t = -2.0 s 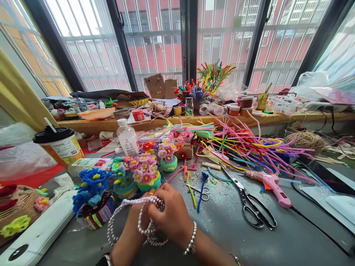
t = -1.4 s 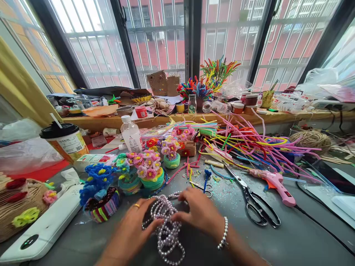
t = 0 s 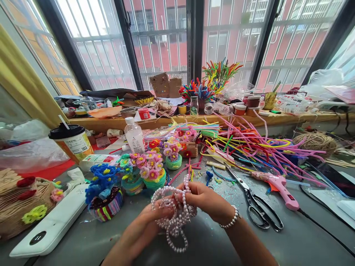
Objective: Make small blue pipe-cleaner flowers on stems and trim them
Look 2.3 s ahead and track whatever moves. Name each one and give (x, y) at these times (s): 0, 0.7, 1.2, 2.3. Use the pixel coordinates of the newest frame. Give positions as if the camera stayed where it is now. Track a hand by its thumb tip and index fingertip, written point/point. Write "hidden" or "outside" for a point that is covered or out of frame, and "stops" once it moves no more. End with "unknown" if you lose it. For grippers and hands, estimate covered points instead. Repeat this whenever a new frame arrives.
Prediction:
string of pearl beads: (175, 213) (167, 210) (171, 197) (160, 201)
left hand: (170, 207)/(181, 198) (157, 200)/(157, 212) (179, 203)/(177, 191) (154, 185)/(154, 205)
right hand: (177, 198)/(175, 203) (177, 194)/(175, 198) (178, 188)/(178, 184) (164, 209)/(165, 178)

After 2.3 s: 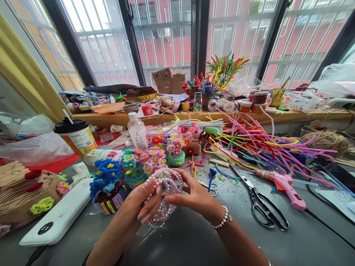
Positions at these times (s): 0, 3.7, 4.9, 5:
string of pearl beads: (163, 196) (28, 181) stops
blue pipe-cleaner flower on a stem: (211, 179) (210, 185) (199, 167) (199, 166)
right hand: (168, 204)/(168, 174) (212, 168)/(211, 168) (221, 190)/(219, 191) (220, 187)/(219, 189)

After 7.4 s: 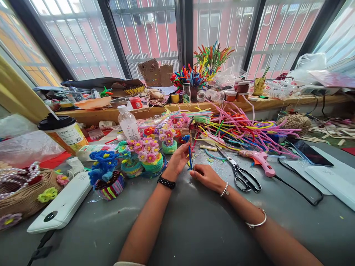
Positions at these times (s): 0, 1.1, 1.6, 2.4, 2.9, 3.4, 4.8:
small silver scissors: (192, 168) (198, 160) (198, 160) (194, 167) (194, 166) (194, 165) (200, 159)
right hand: (189, 172)/(197, 179) (191, 165)/(200, 172) (192, 165)/(197, 172) (188, 171)/(197, 178) (189, 169)/(198, 178) (189, 168)/(198, 178) (193, 163)/(199, 173)

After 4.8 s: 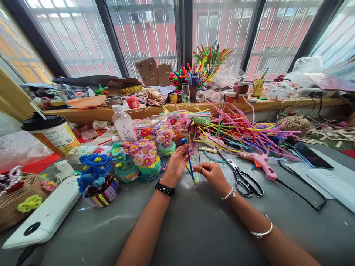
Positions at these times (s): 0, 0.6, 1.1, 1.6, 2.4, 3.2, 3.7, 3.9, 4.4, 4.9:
blue pipe-cleaner flower on a stem: (189, 157) (193, 156) (194, 151) (189, 152) (186, 150) (187, 150) (189, 149) (189, 150) (189, 150) (186, 149)
small silver scissors: (200, 163) (201, 162) (202, 161) (195, 171) (194, 174) (193, 174) (194, 172) (193, 173) stops
left hand: (186, 145)/(187, 146) (192, 150)/(192, 148) (196, 153)/(196, 152) (187, 147)/(189, 146) (186, 146)/(186, 146) (186, 146)/(186, 147) (188, 148)/(188, 148) (188, 148)/(188, 148) (188, 147)/(188, 148) (186, 146)/(185, 147)
right hand: (193, 167)/(199, 177) (194, 166)/(197, 172) (194, 166)/(198, 172) (196, 178)/(193, 186) (190, 178)/(197, 189) (188, 179)/(197, 186) (194, 177)/(194, 186) (192, 179)/(197, 187) (193, 175)/(195, 187) (188, 176)/(198, 187)

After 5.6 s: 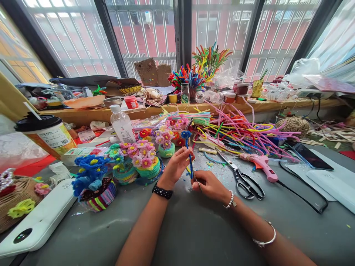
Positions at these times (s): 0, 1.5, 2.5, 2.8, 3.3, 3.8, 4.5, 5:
blue pipe-cleaner flower on a stem: (189, 153) (188, 151) (207, 155) (205, 150) (196, 144) (199, 149) (195, 146) (198, 147)
small silver scissors: (194, 177) (203, 160) (213, 155) (217, 154) (203, 162) (200, 168) stops
left hand: (190, 151)/(188, 153) (187, 149)/(187, 149) (205, 174)/(203, 176) (203, 169)/(202, 172) (198, 159)/(199, 163) (198, 166)/(195, 170) (193, 163)/(190, 166) (193, 163)/(189, 167)
right hand: (192, 185)/(196, 189) (195, 168)/(199, 176) (204, 159)/(204, 163) (208, 155)/(206, 163) (203, 162)/(196, 177) (196, 170)/(194, 181) (195, 171)/(202, 183) (201, 172)/(194, 184)

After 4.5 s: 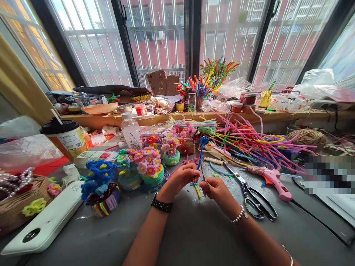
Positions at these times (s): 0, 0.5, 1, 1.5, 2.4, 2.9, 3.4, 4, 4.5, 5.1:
small silver scissors: (203, 175) (203, 178) (205, 175) (206, 175) (208, 173) (204, 178) (204, 177) (207, 173) (206, 174) (209, 170)
left hand: (198, 174)/(195, 177) (198, 174)/(194, 178) (201, 178)/(196, 180) (200, 175)/(195, 178) (205, 176)/(200, 181) (203, 172)/(200, 177) (203, 171)/(199, 176) (192, 166)/(195, 166) (193, 168)/(194, 168) (203, 167)/(203, 171)
right hand: (200, 182)/(207, 196) (206, 184)/(199, 196) (204, 181)/(205, 193) (205, 180)/(205, 195) (202, 180)/(207, 191) (201, 183)/(201, 191) (198, 182)/(208, 193) (200, 177)/(206, 191) (199, 178)/(204, 191) (204, 175)/(204, 188)

